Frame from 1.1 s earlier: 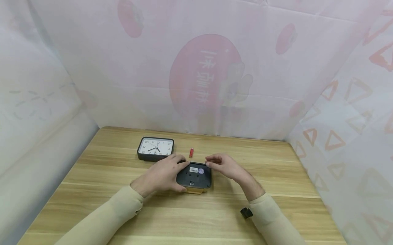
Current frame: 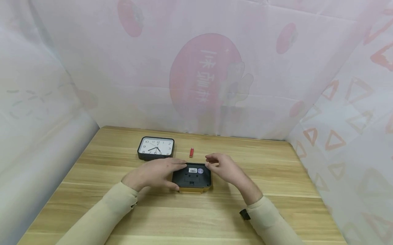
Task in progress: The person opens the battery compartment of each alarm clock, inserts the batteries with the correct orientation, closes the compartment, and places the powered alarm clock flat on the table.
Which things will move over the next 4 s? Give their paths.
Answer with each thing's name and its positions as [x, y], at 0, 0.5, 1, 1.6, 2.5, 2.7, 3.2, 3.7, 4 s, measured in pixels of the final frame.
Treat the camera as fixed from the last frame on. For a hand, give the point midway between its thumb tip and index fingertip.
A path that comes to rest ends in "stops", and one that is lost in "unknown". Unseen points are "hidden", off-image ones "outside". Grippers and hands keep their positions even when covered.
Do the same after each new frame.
right hand: [200, 160] [196, 164] [190, 174] [188, 182] [192, 181] [192, 182] [190, 182] [188, 183] unknown

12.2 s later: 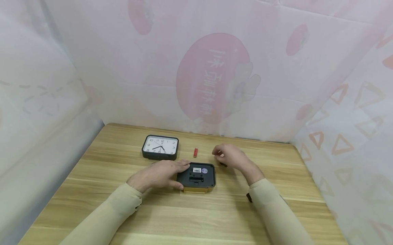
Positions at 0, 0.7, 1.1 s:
right hand: [208, 156] [199, 150] unknown

